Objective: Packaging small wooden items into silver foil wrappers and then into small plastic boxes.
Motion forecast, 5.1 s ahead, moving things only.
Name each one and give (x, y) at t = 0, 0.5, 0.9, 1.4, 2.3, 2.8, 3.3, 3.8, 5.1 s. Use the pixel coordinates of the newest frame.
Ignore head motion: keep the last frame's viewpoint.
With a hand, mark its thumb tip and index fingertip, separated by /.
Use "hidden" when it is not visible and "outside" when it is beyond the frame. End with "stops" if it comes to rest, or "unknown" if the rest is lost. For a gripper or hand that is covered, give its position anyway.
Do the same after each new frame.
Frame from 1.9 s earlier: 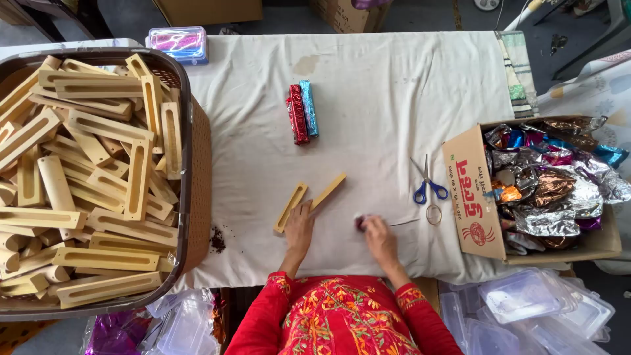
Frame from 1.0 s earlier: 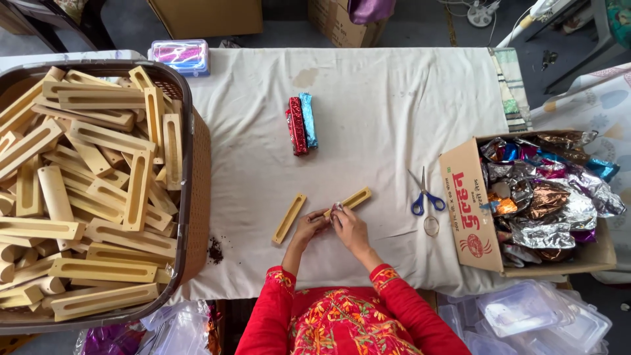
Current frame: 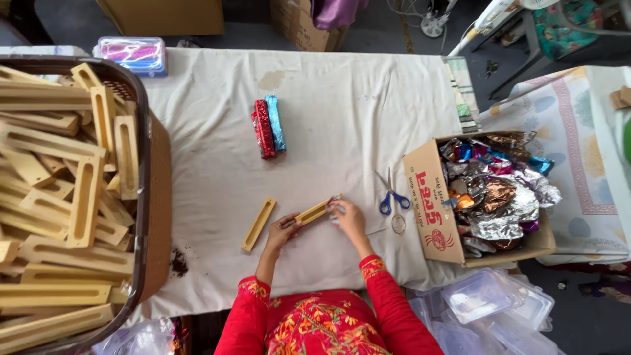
small crumpled pink and silver wad: (335, 205) (310, 217) (361, 216) (303, 221) (330, 210) (332, 208) (334, 204) (334, 205) (296, 222)
right hand: (330, 207)/(331, 204) (315, 219)/(315, 213) (356, 228)/(359, 215) (304, 231)/(305, 220) (329, 214)/(330, 210) (332, 208)/(334, 203) (330, 207)/(333, 201) (333, 207)/(335, 199) (307, 227)/(305, 215)

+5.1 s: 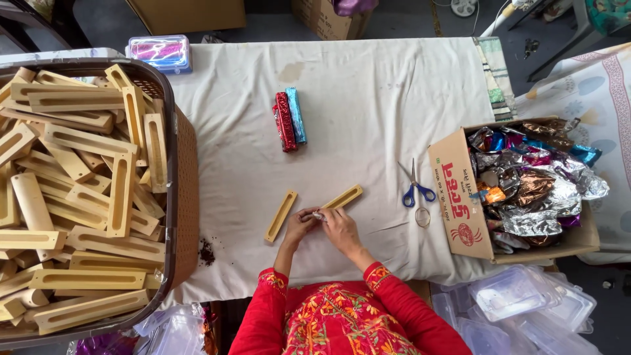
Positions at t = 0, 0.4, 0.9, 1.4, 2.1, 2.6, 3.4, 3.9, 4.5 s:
small crumpled pink and silver wad: (317, 215) (343, 200) (345, 196) (352, 191) (341, 201) (348, 202) (324, 213) stops
right hand: (327, 220)/(325, 208) (346, 205)/(344, 194) (348, 202)/(347, 191) (358, 198)/(350, 183) (347, 211)/(342, 198) (353, 205)/(348, 191) (333, 222)/(327, 211) (333, 222)/(332, 213) (336, 219)/(333, 210)

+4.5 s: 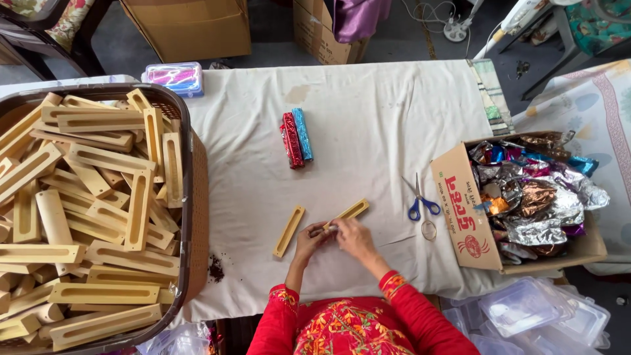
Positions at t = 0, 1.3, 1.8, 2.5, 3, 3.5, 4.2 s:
small crumpled pink and silver wad: (330, 228) (355, 209) (363, 209) (336, 227) (339, 226) (351, 216) (369, 230)
right hand: (340, 232)/(336, 222) (359, 211)/(358, 204) (368, 212)/(362, 195) (344, 236)/(334, 226) (342, 227)/(341, 222) (354, 223)/(350, 217) (374, 241)/(366, 225)

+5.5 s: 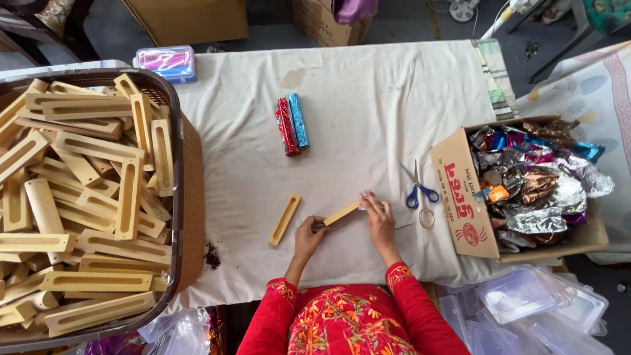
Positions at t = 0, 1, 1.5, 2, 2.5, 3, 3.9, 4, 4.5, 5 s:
small crumpled pink and silver wad: (365, 200) (356, 204) (356, 207) (336, 216) (323, 225) (326, 225) (370, 199) (353, 205) (341, 217) (353, 210)
left hand: (327, 229)/(324, 221) (322, 219)/(322, 211) (320, 217)/(323, 211) (319, 217)/(322, 212) (319, 217)/(322, 212) (320, 219)/(323, 214) (325, 221)/(317, 216) (325, 222)/(318, 214) (327, 227)/(322, 218) (327, 228)/(323, 218)
right hand: (370, 212)/(361, 195) (360, 215)/(351, 197) (360, 218)/(348, 202) (345, 225)/(332, 208) (332, 232)/(322, 215) (338, 233)/(325, 215) (371, 208)/(370, 189) (355, 213)/(360, 195) (348, 225)/(337, 211) (359, 214)/(351, 202)

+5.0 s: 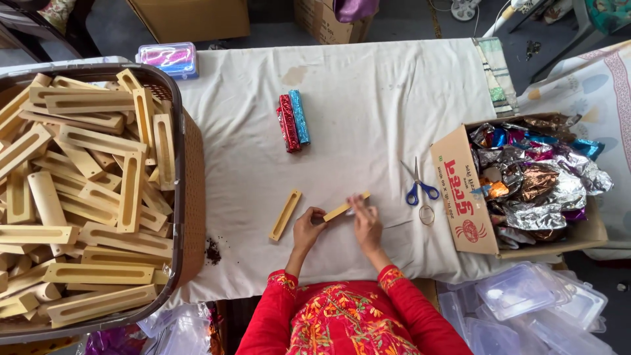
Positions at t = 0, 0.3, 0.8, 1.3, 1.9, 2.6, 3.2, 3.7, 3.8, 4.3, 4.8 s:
small crumpled pink and silver wad: (352, 205) (348, 208) (347, 208) (330, 216) (337, 213) (370, 195) (367, 195) (374, 198) (362, 202) (359, 200) (365, 207)
right hand: (358, 209)/(351, 196) (357, 214)/(346, 201) (358, 216)/(344, 203) (341, 225)/(332, 214) (342, 219)/(336, 210) (374, 204)/(367, 187) (371, 203)/(363, 187) (376, 197)/(376, 186) (363, 205)/(366, 188) (361, 206)/(353, 191) (370, 203)/(365, 187)

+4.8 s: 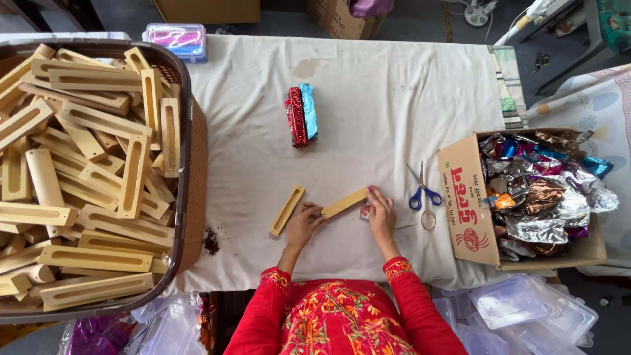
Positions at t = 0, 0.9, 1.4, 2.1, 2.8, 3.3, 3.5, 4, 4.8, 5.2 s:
slotted wooden holder: (345, 203) (344, 210) (343, 209) (345, 203) (346, 199) (339, 202) (326, 212) (282, 170) stops
slotted wooden holder: (287, 210) (287, 210) (287, 210) (287, 210) (287, 210) (287, 210) (287, 210) (287, 210) (319, 202) (337, 199)
small crumpled pink and silver wad: (367, 207) (365, 202) (360, 200) (341, 211) (321, 213) (377, 204) (382, 203) (377, 204) stops
left hand: (325, 219)/(321, 208) (325, 223)/(322, 212) (330, 220)/(326, 215) (325, 217)/(317, 201) (324, 216)/(319, 202) (322, 222)/(320, 218) (309, 226)/(307, 225) (265, 193)/(268, 191) (309, 217)/(307, 207) (313, 200)/(323, 203)
right hand: (372, 204)/(368, 187) (367, 213)/(359, 196) (362, 213)/(354, 196) (341, 214)/(338, 205) (324, 212)/(323, 205) (379, 206)/(376, 197) (381, 203)/(379, 196) (378, 203)/(378, 195) (377, 208)/(377, 199) (371, 205)/(376, 196)

